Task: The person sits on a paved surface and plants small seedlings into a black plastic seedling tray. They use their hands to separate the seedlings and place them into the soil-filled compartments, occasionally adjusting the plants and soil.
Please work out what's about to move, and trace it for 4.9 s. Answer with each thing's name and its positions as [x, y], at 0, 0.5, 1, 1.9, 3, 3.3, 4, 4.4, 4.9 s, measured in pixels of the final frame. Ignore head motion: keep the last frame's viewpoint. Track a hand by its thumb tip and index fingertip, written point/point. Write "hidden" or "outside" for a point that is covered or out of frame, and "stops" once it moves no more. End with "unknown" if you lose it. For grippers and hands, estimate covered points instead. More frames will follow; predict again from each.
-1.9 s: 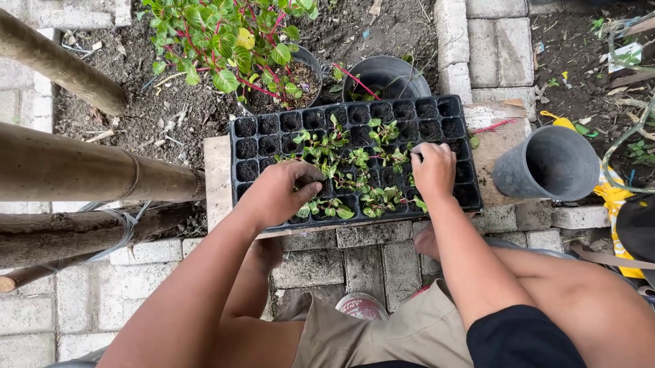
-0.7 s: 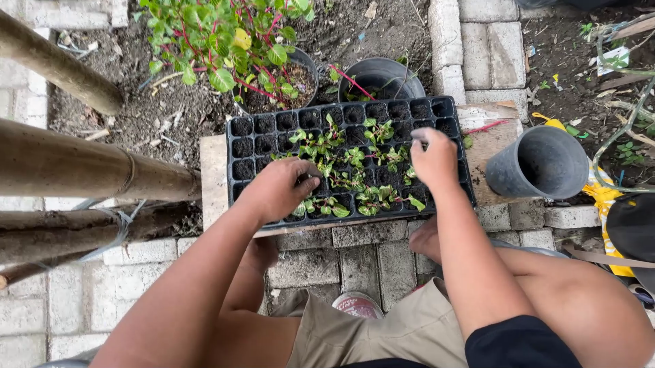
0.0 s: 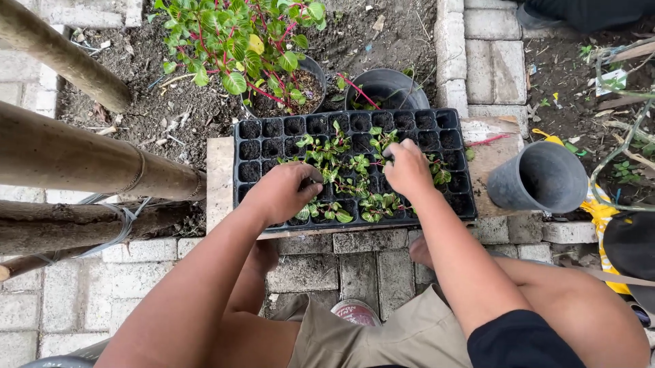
red-stemmed seedling: hidden hidden hidden hidden [423, 163] [423, 163] [410, 166] [401, 168] [399, 165]
left hand: [319, 186]/[319, 182] [322, 187]/[321, 183] [321, 184]/[321, 182] [328, 181]/[329, 179] [330, 176]/[331, 169] [337, 173]/[336, 167] [332, 173]/[332, 167] [325, 170]/[326, 163] [345, 177]/[349, 170]
right hand: [391, 164]/[387, 155] [372, 169]/[372, 162] [368, 165]/[372, 162] [378, 158]/[374, 151] [439, 167]/[437, 160] [432, 165]/[434, 163] [400, 167]/[400, 162] [398, 170]/[398, 168] [416, 158]/[411, 164]

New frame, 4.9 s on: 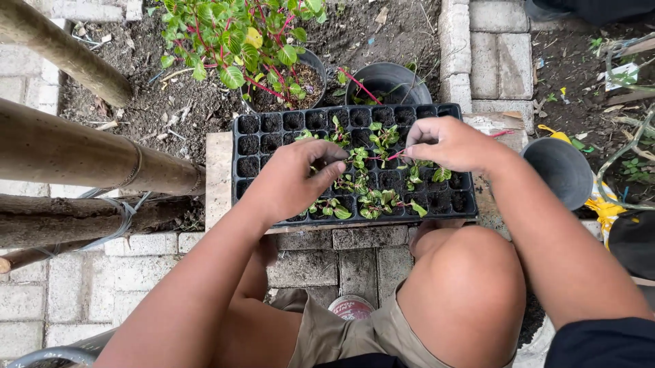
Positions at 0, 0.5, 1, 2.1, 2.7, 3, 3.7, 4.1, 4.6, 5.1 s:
red-stemmed seedling: [395, 155] [364, 148] [368, 150] [436, 122] hidden hidden hidden hidden hidden [412, 144]
left hand: [337, 166]/[343, 159] [352, 157]/[355, 155] [357, 156]/[360, 162] [352, 160]/[352, 167] [349, 164]/[350, 163] stops
right hand: [413, 148]/[407, 154] [389, 141]/[383, 142] [376, 169]/[365, 128] [445, 120]/[442, 119] [410, 143]/[411, 139] [407, 144]/[408, 143] [417, 137]/[411, 136] [408, 140]/[405, 136] [405, 141]/[403, 141] [420, 138]/[412, 138]

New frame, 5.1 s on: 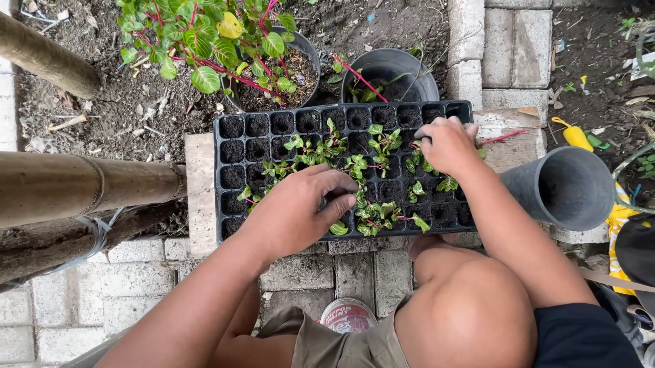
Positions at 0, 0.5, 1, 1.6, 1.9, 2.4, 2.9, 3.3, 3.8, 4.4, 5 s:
left hand: [349, 199]/[352, 191] [348, 201]/[351, 193] [339, 194]/[344, 188] [319, 203]/[317, 198] [320, 215]/[318, 206] [327, 221]/[326, 209] [326, 221]/[326, 210] [326, 219]/[324, 208] [350, 225]/[348, 218] [413, 286]/[405, 274] [384, 262]/[384, 256]
right hand: [427, 141]/[419, 140] [421, 140]/[414, 139] [437, 139]/[427, 131] [437, 143]/[431, 141] [413, 177]/[402, 170] [405, 180]/[394, 176] [405, 179]/[392, 177] [403, 179]/[390, 175] [431, 182]/[428, 182] [437, 240]/[433, 226] [427, 194]/[427, 199]

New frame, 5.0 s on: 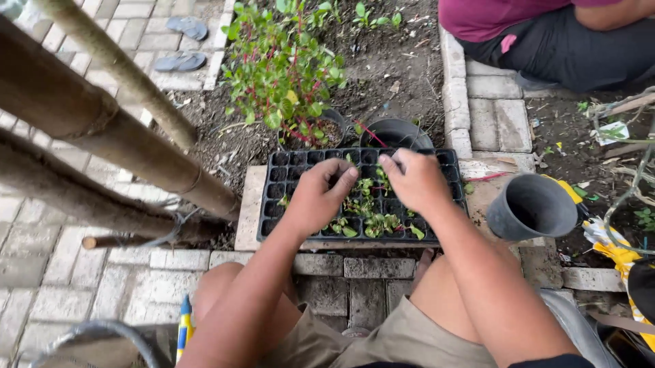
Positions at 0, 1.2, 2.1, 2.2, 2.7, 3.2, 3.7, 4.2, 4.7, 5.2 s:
left hand: [348, 169]/[352, 178] [350, 151]/[364, 148] [355, 151]/[354, 149] [357, 154]/[355, 148] [365, 167]/[365, 160] stops
right hand: [386, 159]/[391, 170] [352, 153]/[355, 135] [347, 186]/[348, 180] [355, 183]/[354, 178] [363, 170]/[362, 174] [362, 174]/[352, 171] [363, 168]/[366, 176] [366, 169]/[367, 173] [370, 176]/[367, 169] [363, 172]/[364, 169]

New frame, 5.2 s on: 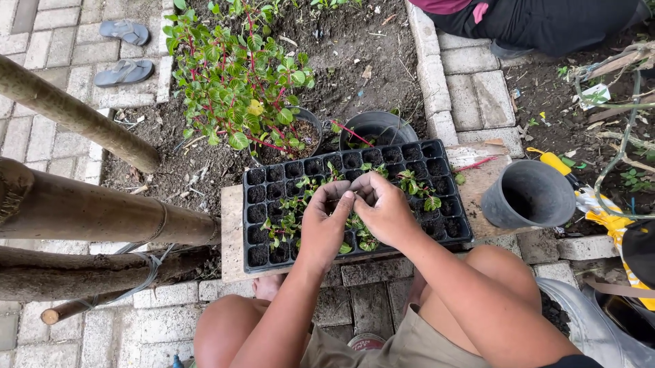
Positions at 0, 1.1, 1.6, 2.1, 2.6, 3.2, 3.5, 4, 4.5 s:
small dark stick: hidden hidden hidden hidden [398, 169] [359, 181] [359, 179] [359, 176] [345, 182]
left hand: [351, 195]/[349, 185] [350, 195]/[349, 188] [350, 194]/[346, 183] [331, 180]/[333, 173] [321, 180]/[318, 178] [308, 168]/[307, 164] [311, 168]/[309, 164] [310, 167]/[308, 165] [325, 179]/[322, 176]
right hand: [351, 196]/[351, 191] [358, 201]/[350, 189] [353, 206]/[342, 179] [380, 169]/[376, 161] [388, 167]/[393, 170] [366, 194]/[367, 184] [361, 194]/[363, 185] [359, 182]/[360, 175] [338, 181]/[334, 176]

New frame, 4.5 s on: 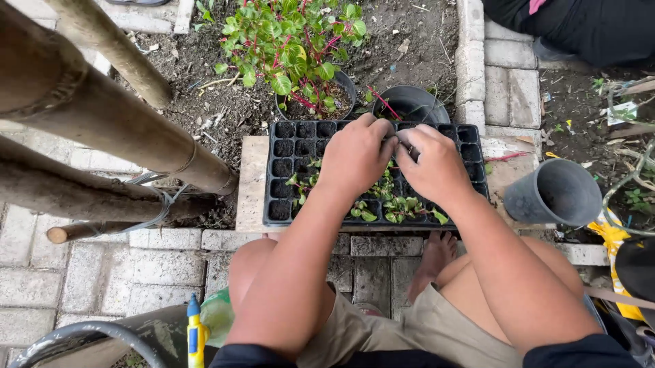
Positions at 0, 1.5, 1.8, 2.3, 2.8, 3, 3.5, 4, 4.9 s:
small green-leaved seedling: hidden hidden [429, 170] [429, 170] [432, 170] [434, 171] [434, 150] [417, 147] hidden
left hand: [390, 141]/[385, 138] [396, 169]/[395, 161] [377, 163]/[380, 155] [375, 167]/[373, 161] [375, 167]/[374, 159] [375, 167]/[375, 159] [409, 164]/[404, 151] [411, 151]/[410, 148] [372, 161]/[369, 158]
right hand: [401, 146]/[397, 140] [469, 152]/[473, 161] [464, 158]/[460, 158] [440, 163]/[433, 156] [429, 163]/[431, 165] [437, 159]/[438, 158] [444, 142]/[443, 142] [434, 139]/[426, 127] [443, 156]/[437, 153]

